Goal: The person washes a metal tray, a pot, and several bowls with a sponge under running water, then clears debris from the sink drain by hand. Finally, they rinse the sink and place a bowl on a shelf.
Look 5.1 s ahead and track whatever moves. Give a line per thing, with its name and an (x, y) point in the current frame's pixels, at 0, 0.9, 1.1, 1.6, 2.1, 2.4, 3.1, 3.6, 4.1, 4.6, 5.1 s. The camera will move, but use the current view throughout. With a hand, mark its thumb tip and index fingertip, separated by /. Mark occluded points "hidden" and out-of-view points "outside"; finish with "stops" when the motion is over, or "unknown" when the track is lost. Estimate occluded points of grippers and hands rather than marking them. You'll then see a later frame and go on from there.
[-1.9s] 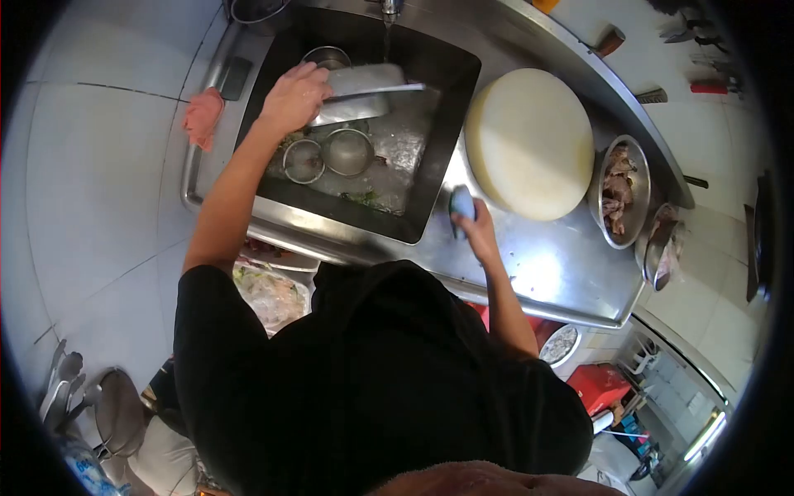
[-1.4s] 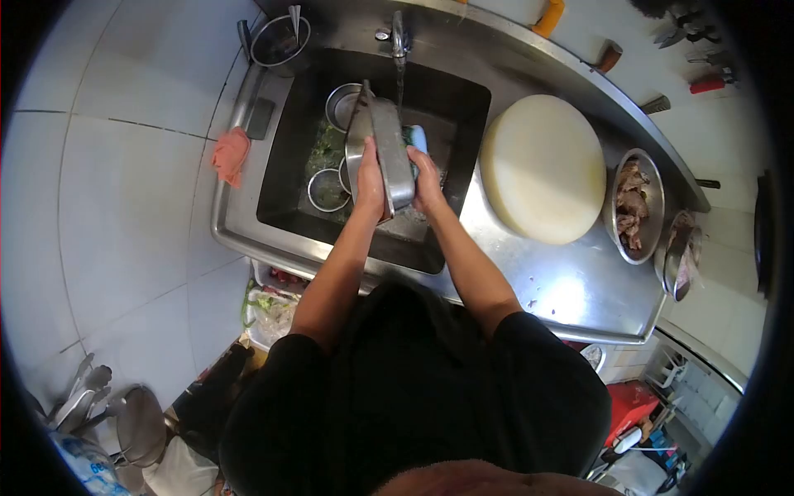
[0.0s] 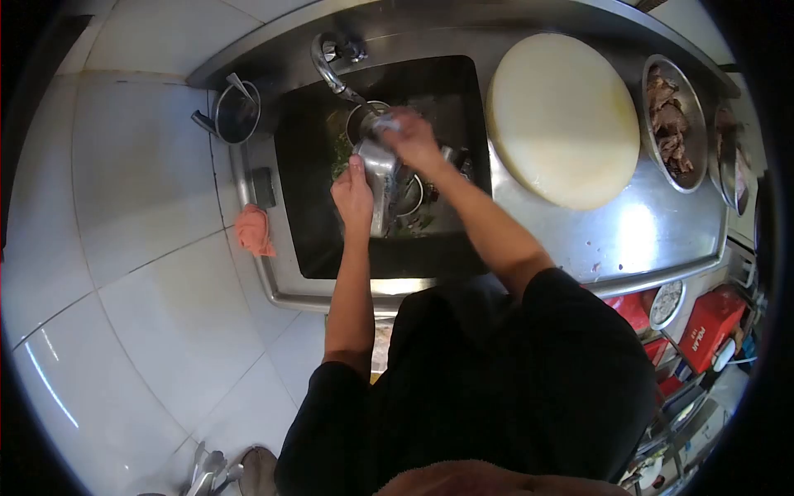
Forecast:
rectangular metal tray: (377, 180) (371, 192) (371, 201) (379, 189) (391, 155) (377, 175) (370, 163) (371, 149) (389, 149) (397, 139) (402, 165)
blue sponge: (386, 124) (401, 114) (360, 133) (364, 175) (347, 188) (392, 106) (368, 177) (442, 106) (497, 170) (493, 236) (493, 236)
left hand: (352, 158)/(363, 177) (290, 240)/(315, 239) (322, 181)/(351, 187) (343, 165)/(359, 176) (324, 179)/(342, 181) (335, 194)/(338, 200) (316, 187)/(329, 175) (310, 187)/(326, 173) (334, 171)/(348, 159) (316, 158)/(346, 142) (344, 160)/(353, 158)
right hand: (382, 134)/(383, 122) (398, 109)/(387, 100) (360, 156)/(349, 133) (363, 170)/(355, 150) (346, 195)/(333, 173) (388, 111)/(383, 98) (364, 184)/(366, 157) (440, 95)/(428, 95) (485, 193)/(498, 144) (490, 149)/(488, 140) (466, 132)/(453, 113)

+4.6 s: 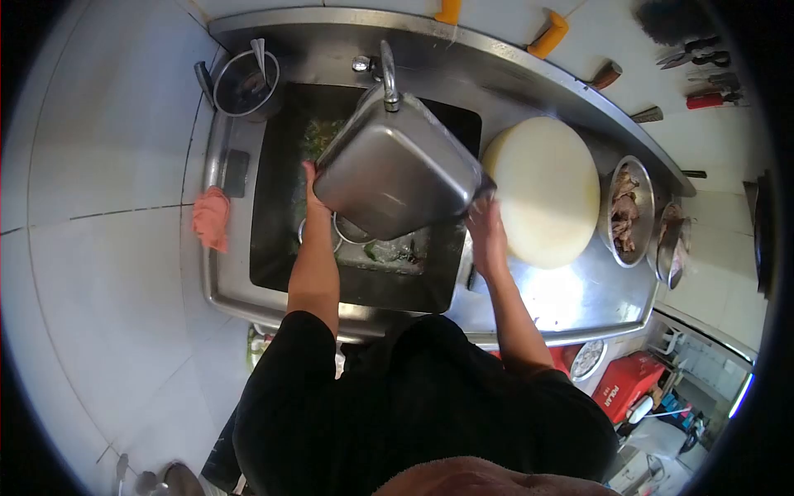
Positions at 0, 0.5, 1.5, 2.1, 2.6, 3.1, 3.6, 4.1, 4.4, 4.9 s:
rectangular metal tray: (399, 167) (396, 194) (363, 191) (369, 184) (371, 187) (357, 193) (372, 215) (364, 201) (372, 213) (375, 227)
blue sponge: (474, 275) (474, 275) (406, 202) (379, 215) (370, 230) (376, 236) (386, 162) (358, 242) (333, 212) (365, 179)
left hand: (305, 161)/(336, 155) (330, 172)/(338, 172) (340, 210)/(328, 186) (340, 201)/(335, 180) (343, 198)/(337, 180) (333, 204)/(317, 177) (340, 221)/(336, 203) (332, 204)/(327, 198) (339, 209)/(334, 201) (356, 240)/(344, 219)
right hand: (492, 202)/(484, 193) (477, 182)/(470, 162) (406, 217)/(412, 191) (395, 220)/(384, 217) (384, 237)/(376, 232) (379, 241)/(381, 233) (386, 171)/(382, 161) (370, 252)/(356, 235) (337, 220)/(330, 207) (361, 179)/(374, 170)

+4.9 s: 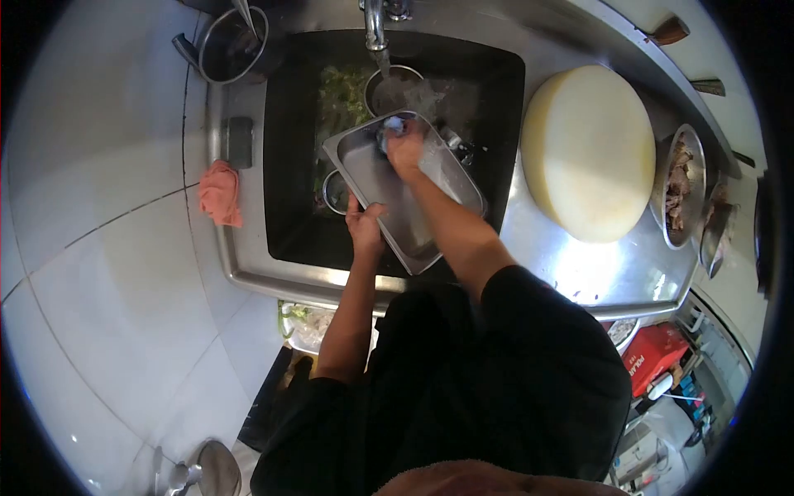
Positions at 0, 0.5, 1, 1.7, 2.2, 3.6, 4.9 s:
rectangular metal tray: (403, 190) (379, 194) (412, 171) (457, 105) (393, 137) hidden hidden
blue sponge: (392, 130) (265, 79) (228, 55) stops
left hand: (382, 207)/(368, 182) (359, 210)/(347, 187) (357, 196)/(360, 187) (395, 95)/(396, 78) (356, 144)/(385, 128) (351, 289)/(351, 283) (364, 198)/(361, 194)
right hand: (387, 132)/(401, 120) (248, 82)/(258, 69) (407, 85)/(418, 95) (517, 223)/(513, 202) (507, 234)/(523, 204) unknown

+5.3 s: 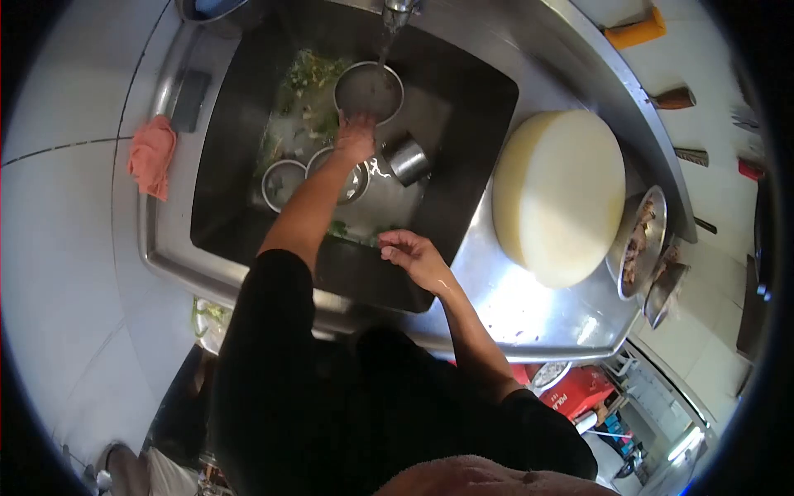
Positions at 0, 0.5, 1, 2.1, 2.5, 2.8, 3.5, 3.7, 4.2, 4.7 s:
blue sponge: (213, 5) (213, 5) outside (418, 108) (343, 166) (358, 142) (388, 296) (384, 298) (385, 296) (414, 298)
straight-sided steel pot: (368, 93) (368, 124) (284, 97) (352, 113) (349, 154) (342, 191) (412, 281) (405, 267) (410, 269) (402, 242)
left hand: (366, 134)/(368, 124) (344, 90)/(352, 97) (289, 124)/(288, 108) (305, 132)/(326, 119) (342, 184)/(340, 181) (319, 180)/(325, 171) (371, 307)/(382, 284) (364, 282)/(357, 254) (380, 277)/(378, 247) (362, 238)/(369, 214)
right hand: (388, 249)/(384, 238) (203, 4)/outside outside (399, 107)/(392, 102) (344, 170)/(358, 140) (361, 153)/(368, 131) (386, 305)/(390, 288) (373, 289)/(374, 272) (378, 282)/(373, 271) (373, 271)/(367, 251)

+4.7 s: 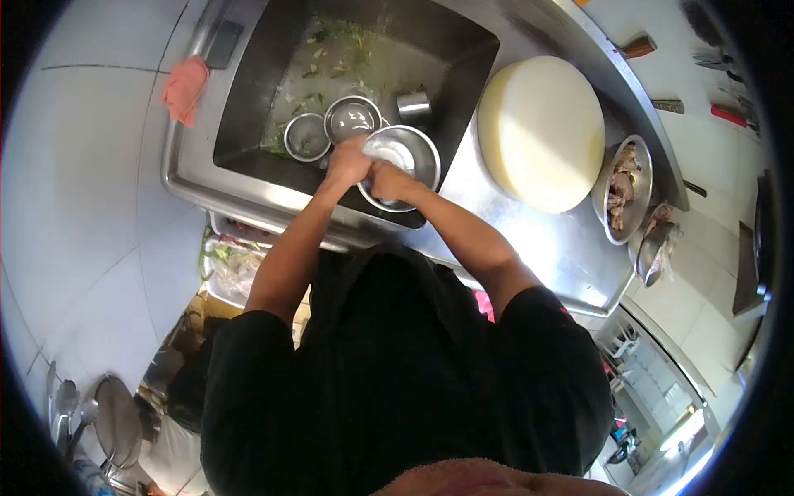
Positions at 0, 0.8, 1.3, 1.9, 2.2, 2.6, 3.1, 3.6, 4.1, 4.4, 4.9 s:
blue sponge: (410, 204) (464, 193) (464, 193) (464, 193) (464, 193) (464, 193) (464, 193) (451, 86) (416, 47) (398, 29) (415, 17)
straight-sided steel pot: (399, 167) (374, 29) (363, 108) (374, 90) (358, 33) (397, 98) (580, 153) stops
round steel bowl: (352, 120) (352, 120) (352, 120) (352, 120) (352, 120) (352, 120) (368, 117) (389, 20) (379, 56) (385, 60) (384, 50)
left hand: (364, 154)/(371, 136) (364, 39)/(376, 36) (344, 64)/(343, 56) (386, 11)/(386, 16) (290, 82)/(292, 81) (326, 150)/(323, 142) (351, 116)/(348, 117) (362, 23)/(364, 8) (347, 61)/(347, 50) (357, 34)/(350, 37) (360, 15)/(376, 22)
right hand: (373, 188)/(369, 171) (447, 157)/(455, 138) (381, 105)/(393, 101) (390, 64)/(403, 70) (413, 19)/(391, 32) (468, 66)/(449, 76) (558, 196)/(577, 191) (436, 92)/(456, 79) (367, 76)/(368, 61) (401, 47)/(397, 36) (407, 25)/(416, 16)

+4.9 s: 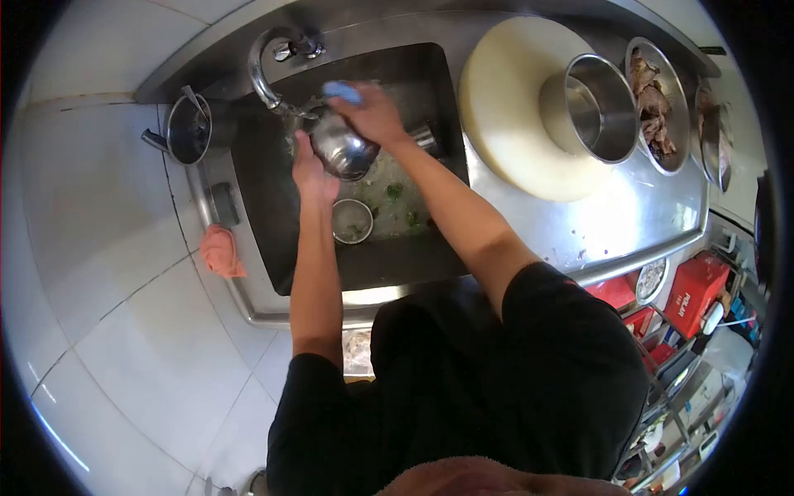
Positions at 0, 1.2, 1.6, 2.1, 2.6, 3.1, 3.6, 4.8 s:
blue sponge: (342, 93) (506, 211) stops
straight-sided steel pot: (591, 108) (591, 108) (583, 104) (316, 97) (353, 151) hidden hidden hidden
round steel bowl: (341, 144) (327, 120) (282, 141) (270, 358) (302, 370) (369, 352) (684, 428) hidden
left hand: (297, 131)/(317, 121) (351, 142)/(347, 137) (326, 130)/(315, 128) (271, 321)/(266, 312) (288, 333)/(285, 321) (325, 296)/(328, 293) (650, 474)/(707, 423) (352, 257)/(348, 250)
right hand: (339, 112)/(342, 94) (554, 230)/(573, 199) (580, 163)/(594, 163) (339, 168)/(347, 149) (428, 121)/(405, 145) unknown

